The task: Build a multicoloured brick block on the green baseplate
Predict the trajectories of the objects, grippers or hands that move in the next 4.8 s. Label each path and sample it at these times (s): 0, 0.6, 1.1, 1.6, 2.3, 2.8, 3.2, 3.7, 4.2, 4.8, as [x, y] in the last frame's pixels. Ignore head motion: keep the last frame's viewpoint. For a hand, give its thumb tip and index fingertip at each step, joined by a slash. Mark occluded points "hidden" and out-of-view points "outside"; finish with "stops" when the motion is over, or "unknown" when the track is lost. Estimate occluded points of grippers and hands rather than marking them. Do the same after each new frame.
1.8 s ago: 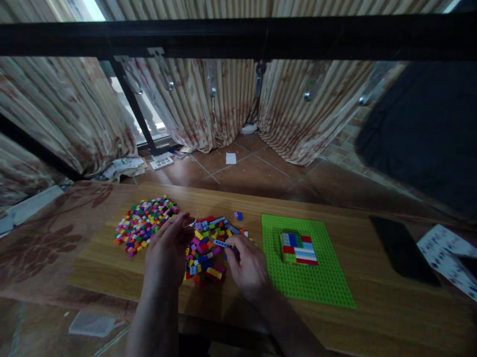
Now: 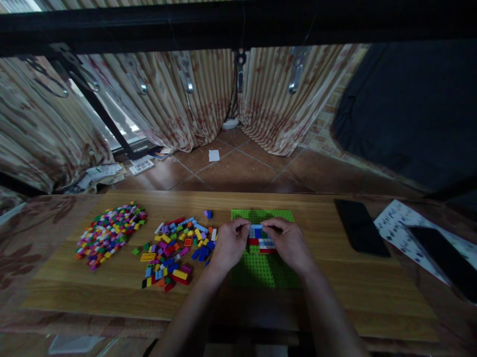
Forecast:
left hand: [250, 226]/[256, 228] [248, 226]/[254, 225] [249, 226]/[256, 228] [249, 226]/[255, 227] [251, 224]/[251, 215] [242, 226]/[242, 214] [184, 225]/[190, 216] [165, 236]/[174, 230] [150, 244]/[159, 239] [166, 236]/[166, 227]
right hand: [265, 226]/[259, 226] [264, 226]/[259, 226] [264, 226]/[258, 226] [264, 227]/[256, 227] [266, 223]/[262, 227] [269, 223]/[266, 225] [273, 223]/[273, 224] stops

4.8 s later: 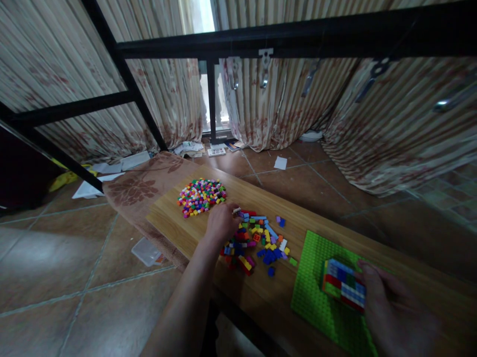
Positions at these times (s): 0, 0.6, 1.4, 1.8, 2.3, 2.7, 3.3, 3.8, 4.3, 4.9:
small lilac brick: hidden [288, 228] [346, 280] [378, 284] [332, 269] hidden hidden hidden hidden hidden
left hand: [239, 218]/[240, 210] [288, 235]/[289, 233] [353, 293]/[351, 284] [341, 278]/[341, 274] [346, 278]/[341, 277] [267, 227]/[271, 230] [256, 231]/[261, 235] [257, 228]/[263, 233] [247, 215]/[251, 217] [246, 213]/[249, 213]

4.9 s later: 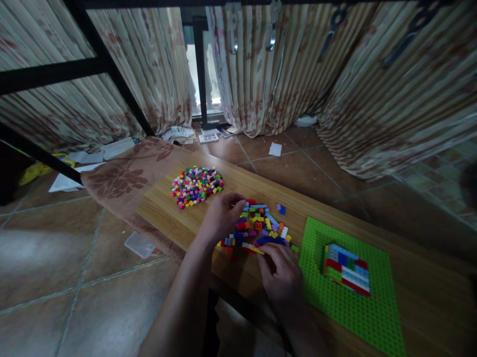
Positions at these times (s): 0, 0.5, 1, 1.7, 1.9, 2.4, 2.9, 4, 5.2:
long yellow brick: [255, 249] [382, 251] [380, 261] [365, 262] [365, 262] [363, 263] [275, 256] stops
long red brick: [257, 256] [257, 256] [257, 256] [257, 256] [257, 256] [257, 256] [257, 256] [333, 241] [308, 257]
left hand: [247, 203]/[250, 202] [260, 207]/[257, 207] [280, 212]/[271, 212] [272, 212]/[265, 210] [270, 210]/[264, 209] [264, 208]/[261, 207] [240, 197]/[241, 196] [271, 211]/[270, 210] [281, 213]/[285, 208]
right hand: [262, 254]/[258, 252] [385, 261]/[376, 252] [384, 267]/[375, 261] [365, 270]/[362, 260] [368, 271]/[368, 260] [358, 268]/[357, 254] [281, 269]/[279, 250] [338, 252]/[332, 245] [317, 270]/[311, 261]

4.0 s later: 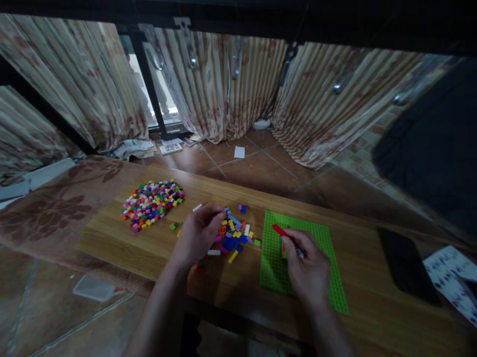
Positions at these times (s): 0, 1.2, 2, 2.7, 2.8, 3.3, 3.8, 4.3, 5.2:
long red brick: [279, 230] [264, 249] hidden hidden hidden hidden hidden [246, 253] [246, 253]
dark blue brick: hidden hidden [242, 241] [232, 245] [231, 243] [247, 234] [251, 233] [230, 226] hidden
left hand: [226, 215]/[228, 214] [237, 215]/[241, 209] [213, 214]/[217, 215] [220, 214]/[220, 214] [221, 214]/[220, 214] [245, 223]/[244, 223] [253, 233]/[253, 230] [230, 228]/[234, 227] [222, 242]/[227, 243]
right hand: [286, 238]/[283, 233] [273, 259]/[269, 252] [240, 260]/[239, 249] [233, 251]/[232, 241] [232, 250]/[231, 241] [246, 242]/[249, 232] [250, 240]/[251, 228] [257, 241]/[254, 238] [238, 259]/[231, 258]

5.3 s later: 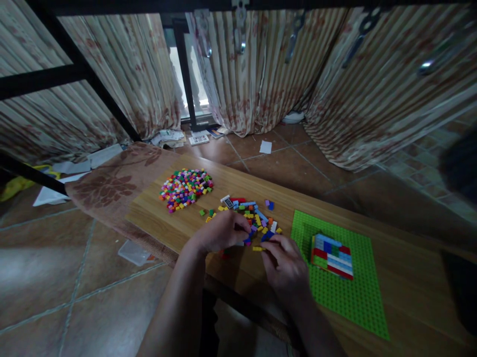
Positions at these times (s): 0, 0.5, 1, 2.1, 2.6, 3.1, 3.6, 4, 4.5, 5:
small orange brick: hidden hidden hidden [253, 213] [291, 236] [322, 239] [366, 252] [365, 250] [357, 246] [365, 244]
left hand: [248, 237]/[252, 239] [229, 211]/[236, 211] [221, 214]/[229, 212] [256, 217]/[255, 216] [296, 238]/[290, 234] [294, 238]/[289, 230] [293, 232]/[290, 229] [300, 239]/[301, 236] [286, 237]/[297, 234] [288, 240]/[300, 240]
right hand: [265, 251]/[259, 246] [270, 246]/[265, 241] [270, 246]/[266, 241] [279, 244]/[274, 234] [296, 242]/[288, 234] [335, 239]/[322, 236] [374, 250]/[365, 248] [363, 252]/[361, 246] [359, 250]/[353, 243] [363, 249]/[360, 243]

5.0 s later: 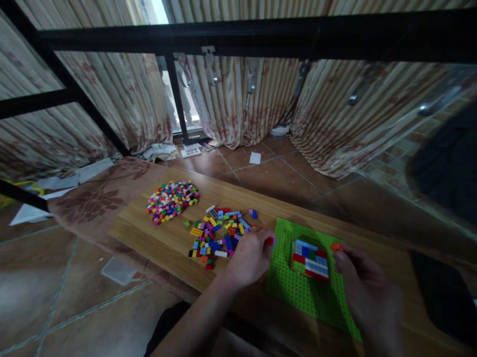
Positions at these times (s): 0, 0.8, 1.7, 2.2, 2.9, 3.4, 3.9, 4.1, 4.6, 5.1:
small orange brick: [336, 247] [268, 250] [260, 255] [260, 255] [260, 255] [260, 255] hidden hidden hidden hidden
small red brick: [270, 241] [260, 239] hidden hidden hidden hidden hidden hidden hidden hidden
wide pale grey brick: [212, 212] [212, 212] [212, 212] [221, 213] [238, 215] [267, 235] [333, 249] [330, 253] [323, 250] [319, 252]
left hand: [267, 247]/[278, 247] [259, 244]/[265, 243] [207, 218]/[212, 212] [213, 216]/[214, 212] [232, 212]/[237, 216] [263, 230]/[268, 233] [282, 241]/[281, 240] stops
right hand: [334, 252]/[333, 247] [268, 258]/[266, 249] [264, 256]/[259, 249] [267, 257]/[262, 250] [272, 254]/[263, 247] [280, 255]/[280, 240] [335, 258]/[328, 249] [340, 259]/[332, 251] [328, 256]/[328, 260] [316, 257]/[323, 264]

